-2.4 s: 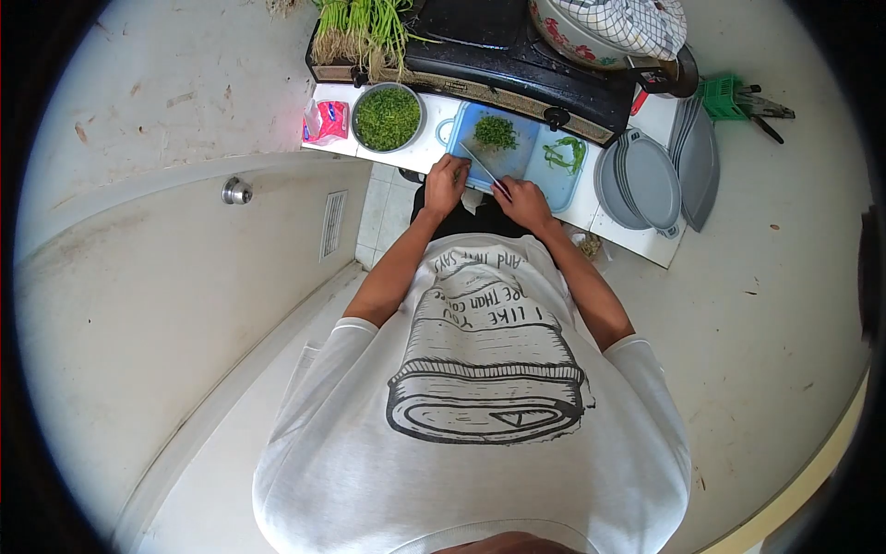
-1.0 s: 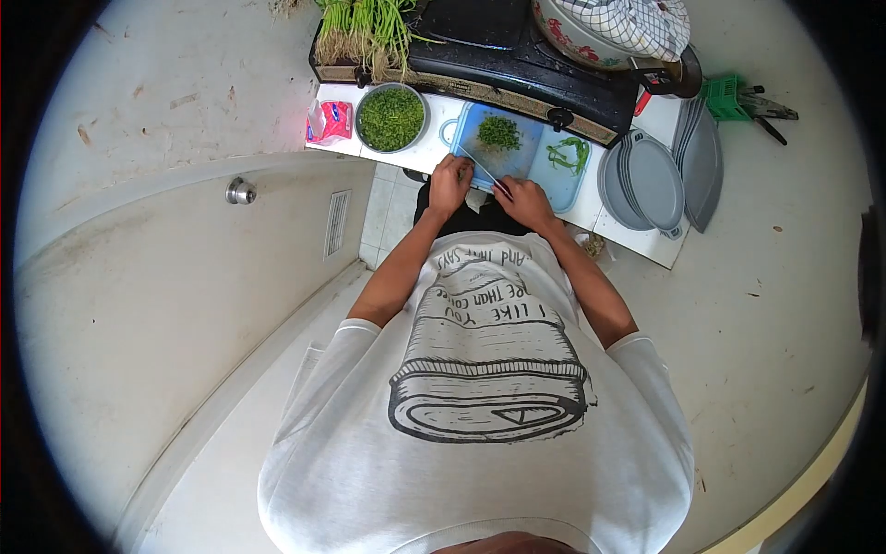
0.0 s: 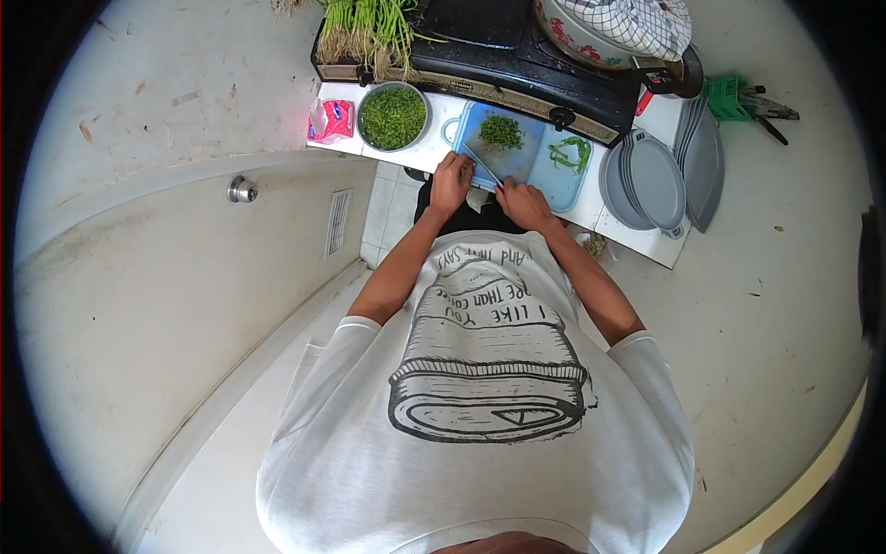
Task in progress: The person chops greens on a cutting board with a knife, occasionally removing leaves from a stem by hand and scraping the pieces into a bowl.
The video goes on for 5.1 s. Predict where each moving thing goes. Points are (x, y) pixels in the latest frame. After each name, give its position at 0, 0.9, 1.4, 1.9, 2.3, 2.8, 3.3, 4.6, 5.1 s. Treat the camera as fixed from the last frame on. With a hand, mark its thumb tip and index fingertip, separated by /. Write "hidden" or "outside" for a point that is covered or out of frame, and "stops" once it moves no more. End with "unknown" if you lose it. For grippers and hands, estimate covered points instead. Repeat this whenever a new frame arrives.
left hand: (471, 166)/(471, 164) (471, 168)/(471, 164) (467, 172)/(471, 166) (468, 169)/(469, 165) (467, 168)/(469, 165) (468, 170)/(468, 166) (467, 169)/(468, 166) (446, 158)/(445, 156) (465, 154)/(464, 151)

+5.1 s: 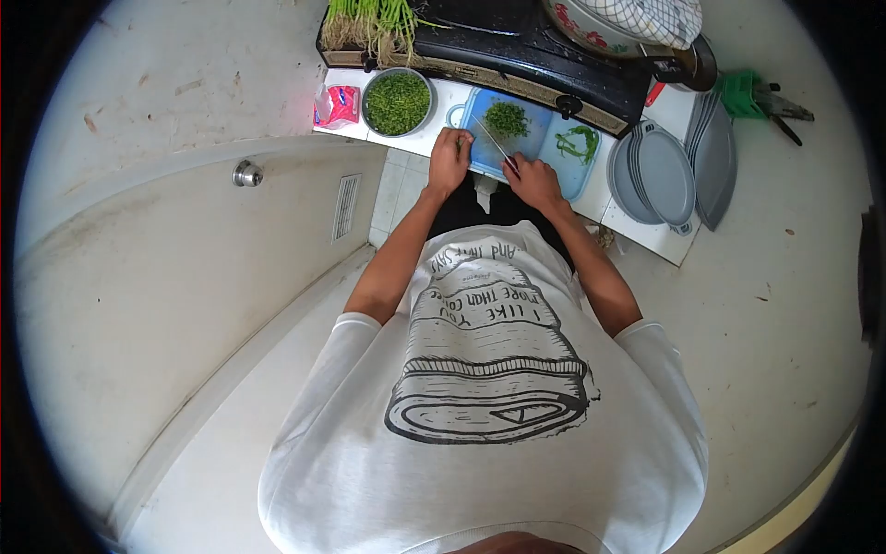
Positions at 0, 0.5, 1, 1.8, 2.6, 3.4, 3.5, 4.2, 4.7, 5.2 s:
right hand: (504, 166)/(516, 166) (511, 177)/(524, 182) (499, 171)/(514, 172) (498, 178)/(513, 182) (494, 175)/(509, 179) (493, 174)/(507, 180) (497, 177)/(511, 183) (491, 175)/(506, 180) stops

